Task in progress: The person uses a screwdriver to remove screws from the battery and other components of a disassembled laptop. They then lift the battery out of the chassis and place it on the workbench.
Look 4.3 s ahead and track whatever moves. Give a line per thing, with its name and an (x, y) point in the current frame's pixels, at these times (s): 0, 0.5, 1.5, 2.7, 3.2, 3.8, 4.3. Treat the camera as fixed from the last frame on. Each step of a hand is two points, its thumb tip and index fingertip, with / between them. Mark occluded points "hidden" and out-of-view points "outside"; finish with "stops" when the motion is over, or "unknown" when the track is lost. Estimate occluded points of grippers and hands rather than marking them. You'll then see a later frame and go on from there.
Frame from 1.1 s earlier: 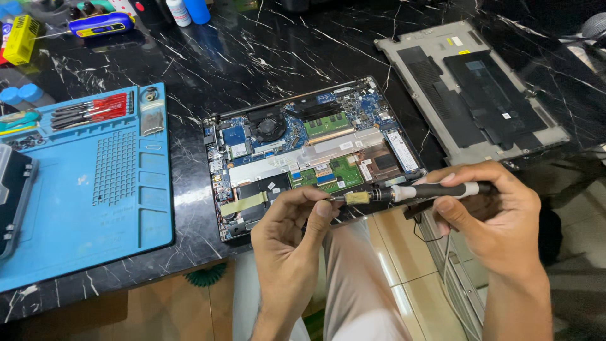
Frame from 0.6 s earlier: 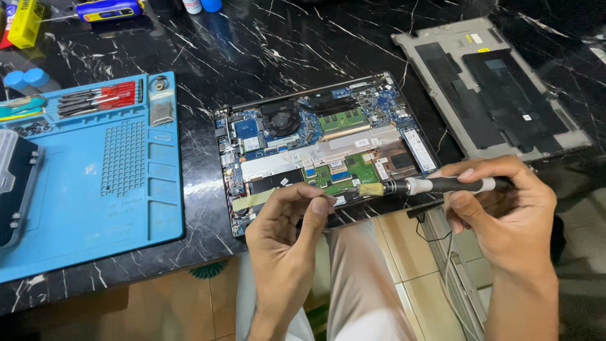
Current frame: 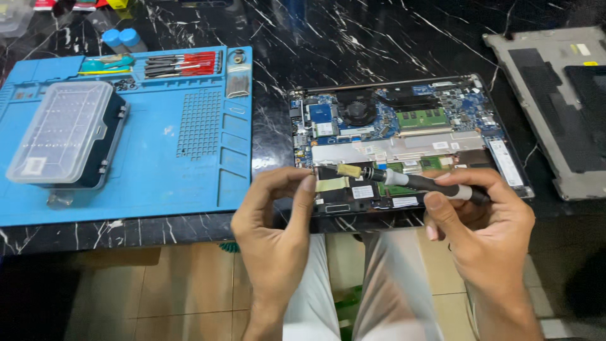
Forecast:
black and white precision screwdriver: (402, 180) (320, 163) (276, 156) outside (576, 162) (524, 142) (534, 119)
tiny metal screw: (312, 170) (187, 152) (177, 153) hidden hidden hidden hidden
left hand: (305, 179)/(307, 176) (184, 158)/(187, 153) (159, 175)/(175, 145) (478, 162)/(513, 168) (497, 162)/(515, 160) (485, 163)/(484, 145) (479, 165)/(482, 146)
right hand: (430, 195)/(440, 187) (336, 175)/(346, 168) (289, 167)/(297, 161) outside (526, 183)/(557, 208) (487, 176)/(528, 190) (496, 169)/(525, 167)

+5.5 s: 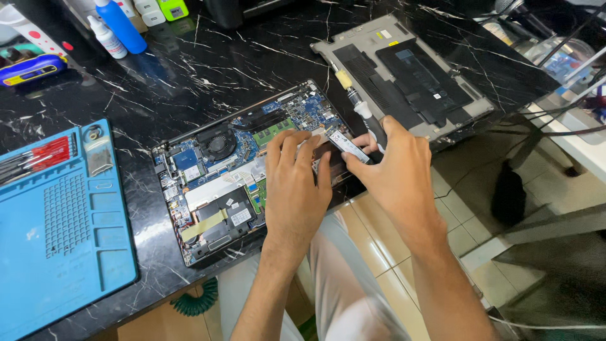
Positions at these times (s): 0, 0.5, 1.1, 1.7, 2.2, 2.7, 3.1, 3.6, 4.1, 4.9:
black and white precision screwdriver: (363, 111) (385, 118) (412, 73) (368, 114) (345, 124) (239, 143) (234, 150) (234, 155) (232, 156) (219, 165)
M.2 SSD with white label: (349, 148) (349, 147) (395, 103) stops
left hand: (325, 153)/(318, 140) (321, 159)/(315, 148) (333, 169)/(330, 164) (269, 163)/(252, 145) (146, 181)/(157, 160) (142, 210)/(138, 165) (142, 225)/(128, 176) (136, 220)/(134, 178) (157, 248)/(178, 218) (152, 257)/(177, 229)
right hand: (354, 158)/(378, 155) (351, 157)/(392, 167) (396, 114)/(416, 112) (369, 127)/(399, 154) (362, 122)/(372, 158) (253, 148)/(253, 135) (238, 148)/(245, 137) (237, 148)/(247, 134) (231, 144)/(245, 124) (218, 155)/(230, 137)

